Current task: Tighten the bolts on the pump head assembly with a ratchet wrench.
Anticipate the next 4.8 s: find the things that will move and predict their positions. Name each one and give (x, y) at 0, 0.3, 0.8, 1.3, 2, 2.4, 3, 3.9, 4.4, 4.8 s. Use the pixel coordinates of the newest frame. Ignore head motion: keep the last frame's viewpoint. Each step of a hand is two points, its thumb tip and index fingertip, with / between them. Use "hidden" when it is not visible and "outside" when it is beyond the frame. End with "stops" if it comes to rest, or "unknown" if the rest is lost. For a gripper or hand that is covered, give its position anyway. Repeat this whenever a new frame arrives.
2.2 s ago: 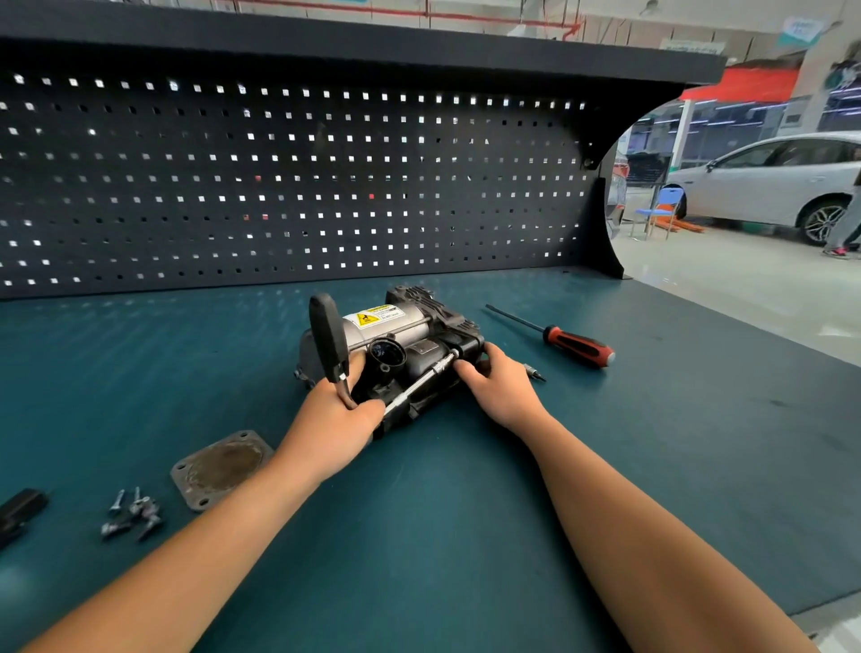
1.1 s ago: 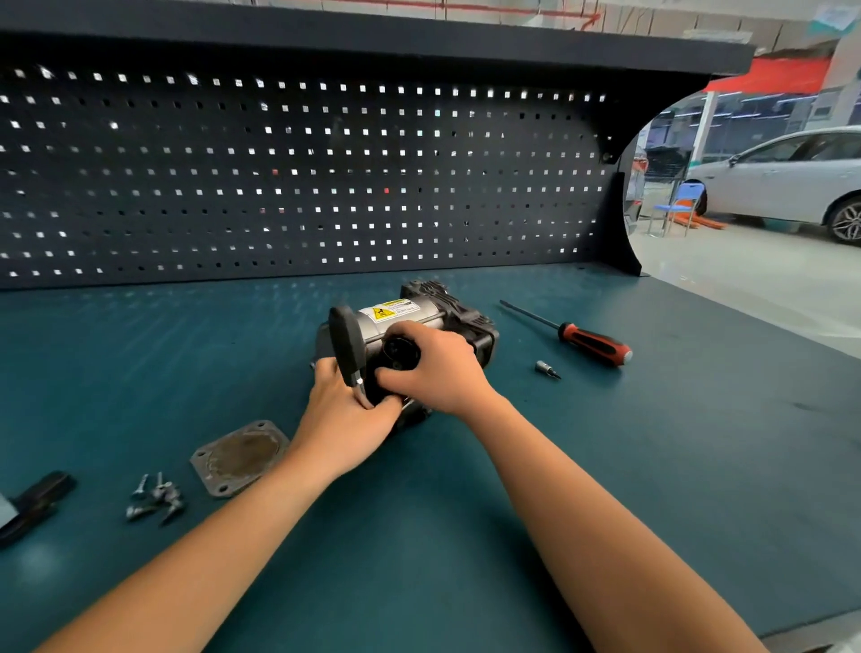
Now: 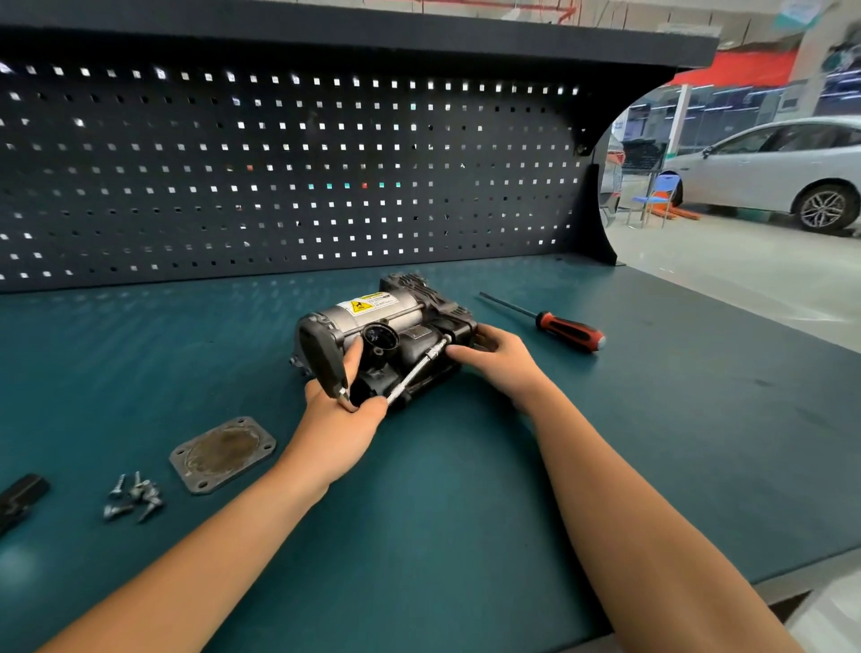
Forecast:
ratchet wrench with black handle and extension bar: (344, 397) (343, 398) (342, 382) (385, 437) (389, 407) (376, 390) (426, 396) (362, 353) (401, 394) (419, 403)
left hand: (375, 393)/(356, 327) (376, 394)/(358, 326) (389, 366)/(366, 400) (375, 383)/(371, 374) (382, 380)/(371, 383) (401, 376)/(376, 392) (415, 381)/(397, 368) (400, 338)/(419, 376) (408, 386)/(385, 392) (405, 383)/(390, 387)
right hand: (444, 356)/(448, 332) (446, 346)/(454, 327) (447, 347)/(454, 333) (448, 347)/(453, 333) (448, 346)/(466, 366) (426, 341)/(426, 360) (423, 329)/(425, 358) (435, 337)/(436, 352) (428, 337)/(425, 359) (449, 349)/(436, 354)

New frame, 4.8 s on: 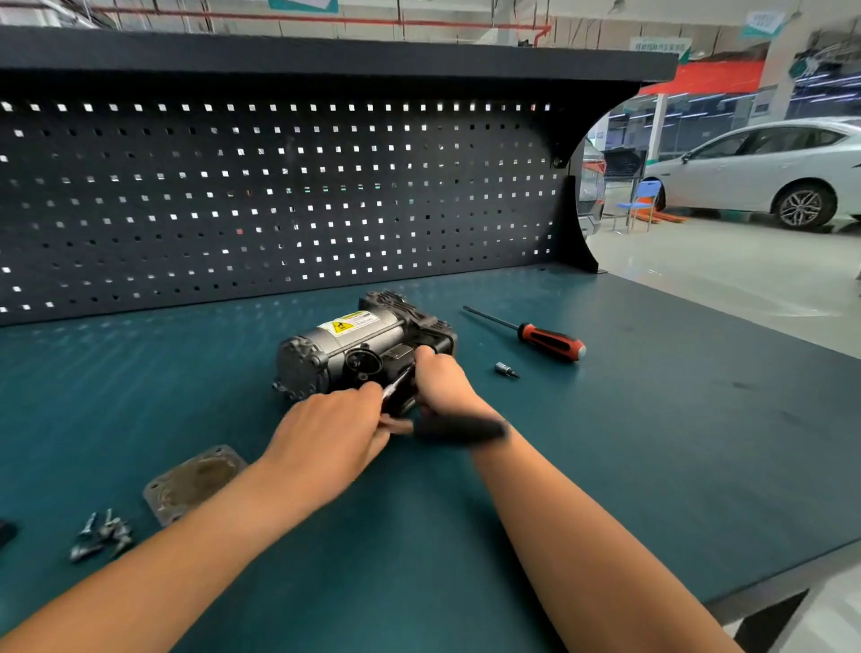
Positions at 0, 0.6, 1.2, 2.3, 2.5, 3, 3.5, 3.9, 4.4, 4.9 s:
ratchet wrench with black handle and extension bar: (397, 424) (343, 411) (243, 454) (236, 389) (244, 376) (255, 367) (261, 375) (262, 379) stops
silver and black pump assembly: (370, 353) (374, 357) (352, 374) (358, 376) stops
left hand: (381, 405)/(366, 409) (367, 401)/(349, 379) (276, 445)/(293, 407) (303, 378)/(292, 377) (307, 381)/(296, 368) (301, 364)/(298, 350) (310, 370)/(304, 357) (311, 371)/(306, 360) (305, 371)/(299, 361) (305, 366)/(306, 357)
right hand: (428, 368)/(415, 373) (452, 329)/(440, 338) (420, 365)/(416, 343) (395, 396)/(435, 363) (392, 400)/(437, 362) (395, 382)/(429, 363) (411, 380)/(441, 387) (415, 375)/(444, 396) (400, 401)/(438, 386) (375, 437)/(379, 333)

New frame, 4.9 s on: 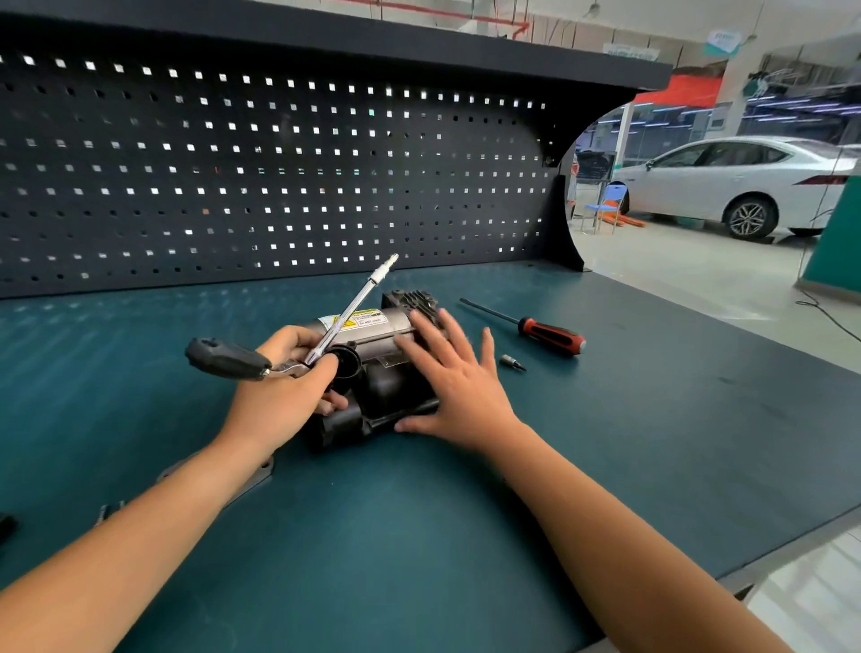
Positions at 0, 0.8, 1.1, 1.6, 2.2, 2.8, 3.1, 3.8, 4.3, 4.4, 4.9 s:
ratchet wrench with black handle and extension bar: (285, 370) (277, 373) (260, 369) (252, 378) (252, 373) (292, 424) (278, 373) (275, 350) (317, 433) (321, 453) (275, 370)
left hand: (328, 353)/(333, 343) (310, 357)/(290, 385) (294, 354)/(282, 388) (295, 373)/(279, 395) (289, 356)/(294, 390) (340, 382)/(313, 341) (315, 351)/(306, 355) (304, 361)/(292, 378) (327, 406)/(313, 414) (334, 422)/(322, 418) (303, 370)/(306, 384)
right hand: (392, 425)/(398, 322) (422, 378)/(425, 344) (427, 378)/(425, 349) (424, 380)/(425, 349) (423, 380)/(424, 343) (385, 380)/(380, 365) (384, 376)/(383, 365) (372, 390)/(364, 373) (391, 400)/(374, 367) (385, 400)/(375, 371) (376, 397)/(376, 368)

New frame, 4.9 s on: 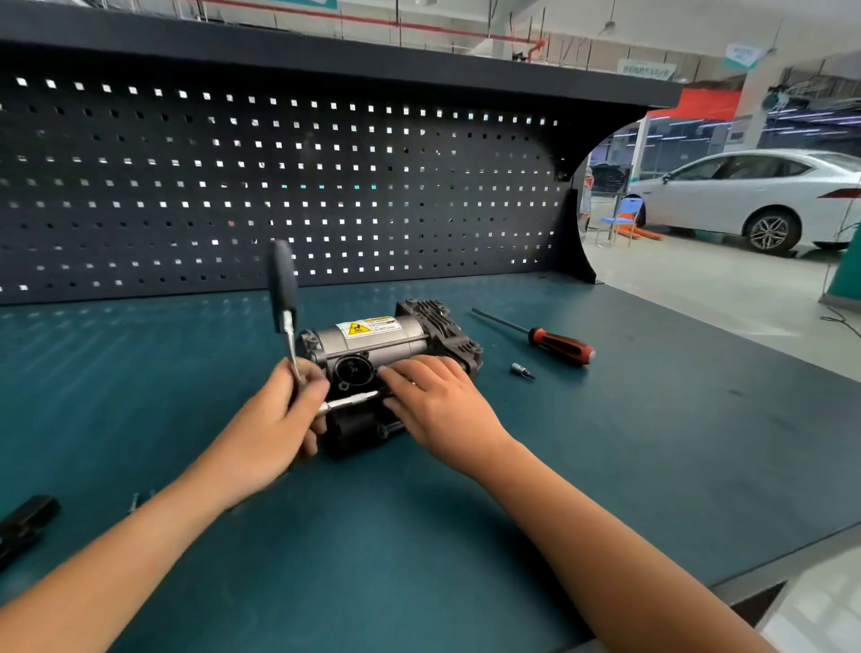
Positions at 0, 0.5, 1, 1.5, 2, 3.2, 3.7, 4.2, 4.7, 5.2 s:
ratchet wrench with black handle and extension bar: (296, 372) (299, 403) (350, 413) (328, 389) (291, 383) (293, 381) (312, 393) (333, 412) (302, 377) (310, 402)
left hand: (321, 372)/(324, 385) (300, 368)/(316, 392) (351, 413)/(346, 420) (344, 399)/(330, 413) (321, 383)/(323, 397) (346, 396)/(362, 384) (347, 387)/(333, 384) (384, 394)/(345, 381) (346, 397)/(338, 394) (354, 411)/(349, 409)
right hand: (389, 400)/(389, 373) (392, 395)/(394, 382) (392, 386)/(395, 381) (403, 397)/(402, 375) (401, 390)/(432, 322) (428, 391)/(466, 349) (426, 399)/(465, 351) (422, 400)/(462, 352) (428, 395)/(461, 348) (433, 393)/(463, 348)

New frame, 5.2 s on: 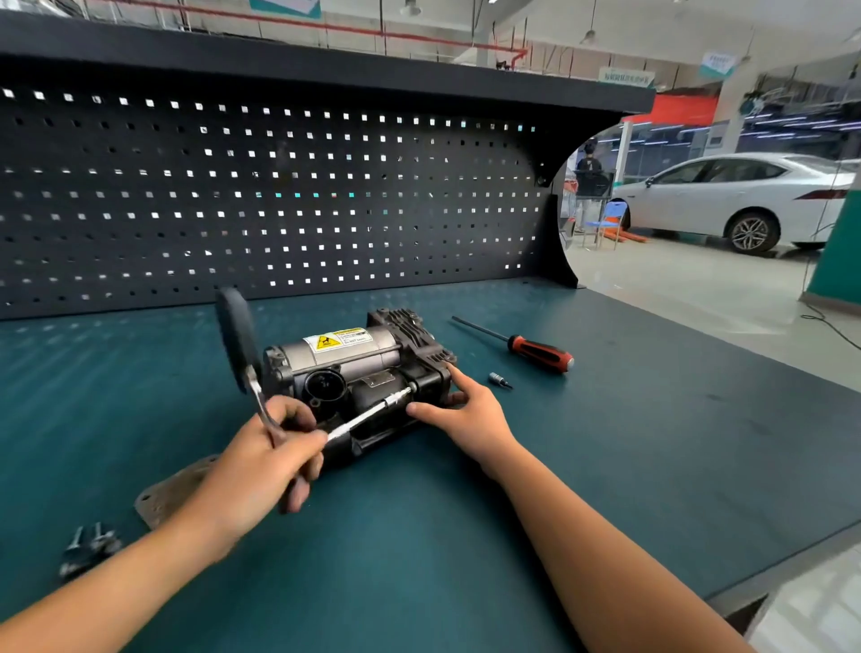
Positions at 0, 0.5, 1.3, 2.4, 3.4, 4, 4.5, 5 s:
ratchet wrench with black handle and extension bar: (269, 423) (268, 407) (267, 427) (267, 416) (266, 407) (260, 406) (238, 414) (259, 406)
left hand: (318, 430)/(311, 429) (307, 415)/(280, 418) (239, 306)/(232, 332) (263, 249)/(275, 292) (315, 349)/(298, 385) (242, 243)/(222, 281) (277, 275)/(260, 340) (238, 269)/(219, 298)

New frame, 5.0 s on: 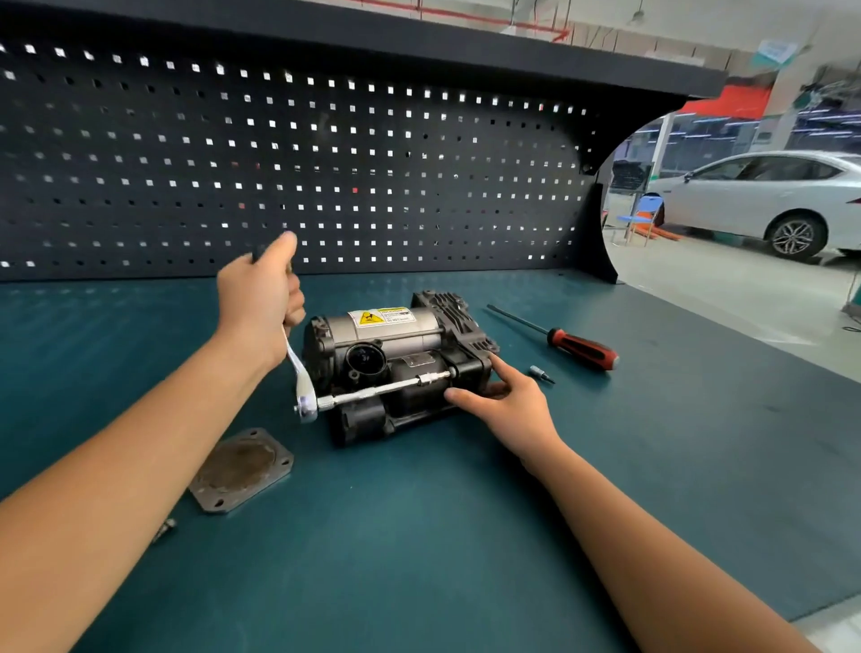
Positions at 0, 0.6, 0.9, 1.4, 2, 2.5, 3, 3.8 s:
ratchet wrench with black handle and extension bar: (303, 384) (303, 382) (297, 410) (302, 375) (346, 418) (315, 412) (324, 404) (333, 429)
left hand: (288, 241)/(269, 270) (310, 221)/(288, 266) (279, 301)/(269, 324) (305, 228)/(285, 261) (376, 251)/(360, 310) (288, 264)/(260, 293) (331, 259)/(277, 279) (354, 276)/(302, 321)
right hand: (444, 391)/(482, 349) (442, 389)/(483, 347) (445, 390)/(482, 342) (443, 389)/(481, 342) (444, 392)/(470, 347) (415, 417)/(485, 342) (414, 415)/(493, 334) (419, 413)/(479, 343)

